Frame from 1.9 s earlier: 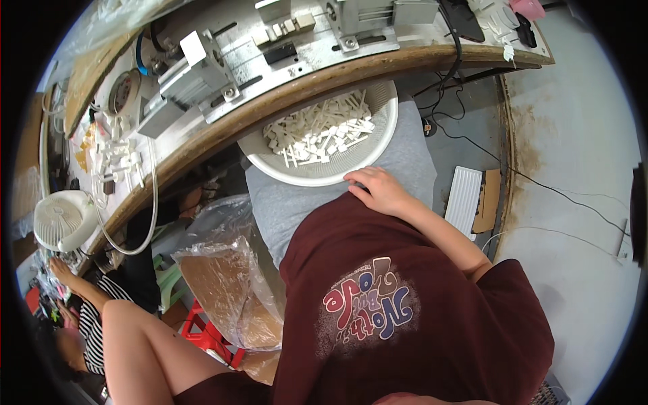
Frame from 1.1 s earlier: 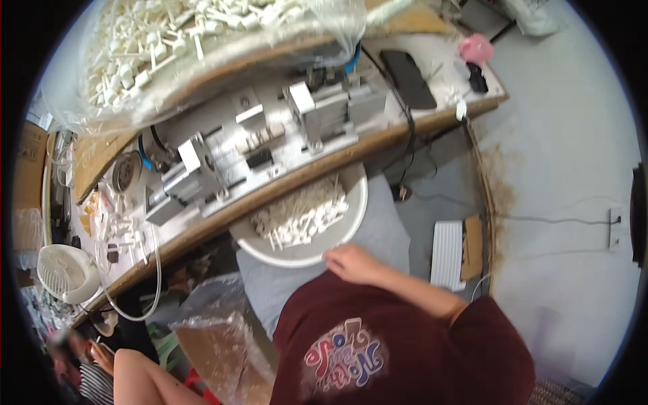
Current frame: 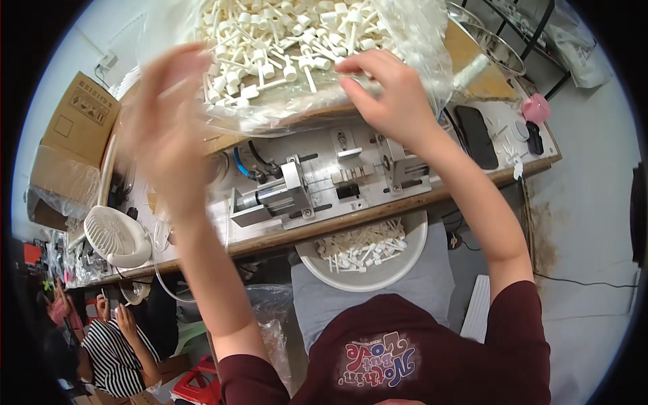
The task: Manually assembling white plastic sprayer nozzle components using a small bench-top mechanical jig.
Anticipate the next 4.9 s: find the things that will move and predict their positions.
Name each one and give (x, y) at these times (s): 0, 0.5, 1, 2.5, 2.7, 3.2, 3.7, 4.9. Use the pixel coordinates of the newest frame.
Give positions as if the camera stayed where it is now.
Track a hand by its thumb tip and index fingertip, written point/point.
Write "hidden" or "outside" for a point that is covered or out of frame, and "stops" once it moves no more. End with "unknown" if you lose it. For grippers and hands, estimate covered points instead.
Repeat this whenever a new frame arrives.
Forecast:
white plastic nozzle with stem: hidden (292, 65) (358, 189) (349, 187) hidden hidden hidden hidden
bunch of white plastic nozzles: hidden (320, 60) (309, 65) (401, 188) (412, 188) (426, 192) (372, 195) (415, 197)
white plastic nozzle with stem: hidden hidden hidden (356, 212) (348, 200) (348, 185) (352, 192) hidden
white plastic nozzle with stem: hidden hidden hidden hidden hidden hidden (370, 197) (350, 184)
left hand: (178, 97)/(178, 66) (294, 79)/(290, 60) (357, 223)/(361, 201) (361, 237)/(353, 206) (359, 222)/(351, 201) (353, 213)/(352, 197) (382, 237)/(373, 208) (346, 210)/(348, 193)
right hand: (341, 84)/(342, 72) (319, 71)/(310, 56) (310, 74)/(303, 63) (400, 187)/(391, 178) (408, 190)/(406, 175) (415, 204)/(432, 187) (385, 229)/(384, 215) (401, 224)/(411, 193)

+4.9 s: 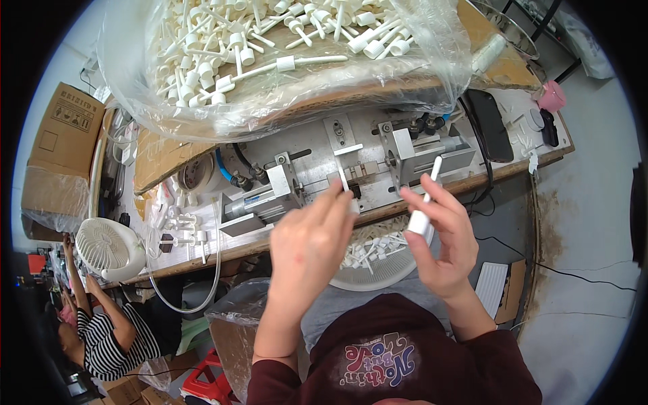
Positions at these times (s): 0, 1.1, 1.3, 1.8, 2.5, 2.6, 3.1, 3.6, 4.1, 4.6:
bunch of white plastic nozzles: (422, 209) (344, 180) (348, 204) hidden hidden hidden hidden hidden hidden hidden
white plastic nozzle with stem: (294, 63) (255, 80) (253, 134) (349, 197) (342, 170) (343, 171) (343, 175) hidden hidden hidden
bunch of white plastic nozzles: (381, 43) (381, 43) (381, 43) (360, 44) (327, 36) (338, 28) (393, 44) (402, 215) (436, 198) (434, 193)
white plastic nozzle with stem: hidden hidden hidden hidden hidden hidden hidden (344, 199) (345, 182) (344, 183)
left hand: (343, 216)/(344, 198) (273, 86)/(260, 68) (279, 156)/(259, 125) (353, 232)/(354, 212) (352, 218)/(352, 199) (353, 218)/(352, 199) (356, 218)/(352, 194) (356, 228)/(346, 204) (357, 221)/(357, 202) (355, 219)/(353, 200)
right hand: (405, 234)/(417, 200) (357, 219)/(354, 201) (367, 126)/(357, 104) (394, 47)/(373, 37) (334, 43)/(324, 33) (330, 37)/(329, 24) (352, 63)/(352, 40) (373, 203)/(372, 187) (399, 196)/(404, 186) (404, 192)/(407, 184)

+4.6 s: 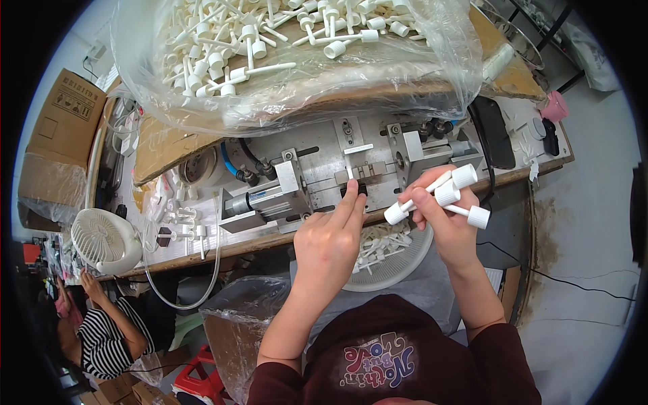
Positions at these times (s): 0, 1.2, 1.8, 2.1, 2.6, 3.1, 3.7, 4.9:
bunch of white plastic nozzles: (443, 195) (446, 217) (423, 238) (423, 238) (415, 244) (449, 229) (414, 247) (351, 177)
white plastic nozzle with stem: hidden hidden (357, 203) (353, 184) (353, 187) hidden hidden hidden
bunch of white plastic nozzles: hidden hidden hidden hidden hidden hidden (344, 45) (317, 33)
left hand: (360, 219)/(359, 200) (359, 217)/(358, 197) (367, 234)/(366, 211) (360, 217)/(358, 197) (378, 236)/(374, 211) (363, 224)/(362, 204) (381, 238)/(377, 210) (359, 216)/(359, 199)
right hand: (413, 194)/(416, 186) (412, 206)/(415, 193) (403, 230)/(403, 198) (409, 225)/(406, 198) (405, 230)/(404, 206) (397, 217)/(408, 187) (407, 201)/(412, 174) (326, 34)/(327, 27)

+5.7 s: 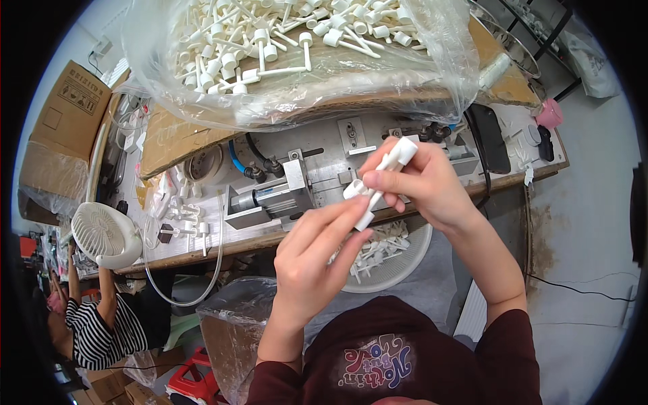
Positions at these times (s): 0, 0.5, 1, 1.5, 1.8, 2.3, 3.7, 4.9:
bunch of white plastic nozzles: (383, 172) (418, 164) (414, 190) (415, 195) (418, 197) (420, 193) (367, 193) hidden
white plastic nozzle with stem: (368, 213) (355, 189) (354, 182) hidden hidden hidden hidden hidden
left hand: (369, 241)/(360, 200) (363, 219)/(362, 200) (365, 222)/(366, 200) (362, 223)/(364, 204) (362, 216)/(363, 198) (387, 250)/(392, 226) (359, 241)/(360, 224) (368, 284)/(367, 254)
right hand: (372, 172)/(364, 168) (417, 151)/(408, 148) (408, 164)/(401, 174) (409, 170)/(402, 177) (415, 173)/(407, 178) (420, 173)/(405, 182) (377, 225)/(376, 208) (207, 69)/(220, 16)

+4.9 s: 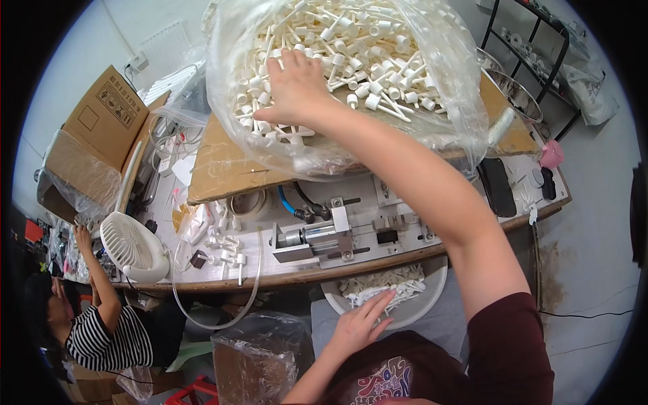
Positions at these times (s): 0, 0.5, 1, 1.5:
right hand: (263, 114)/(277, 65) (280, 113)/(275, 72) (347, 122)/(320, 74) (379, 128)/(366, 89)

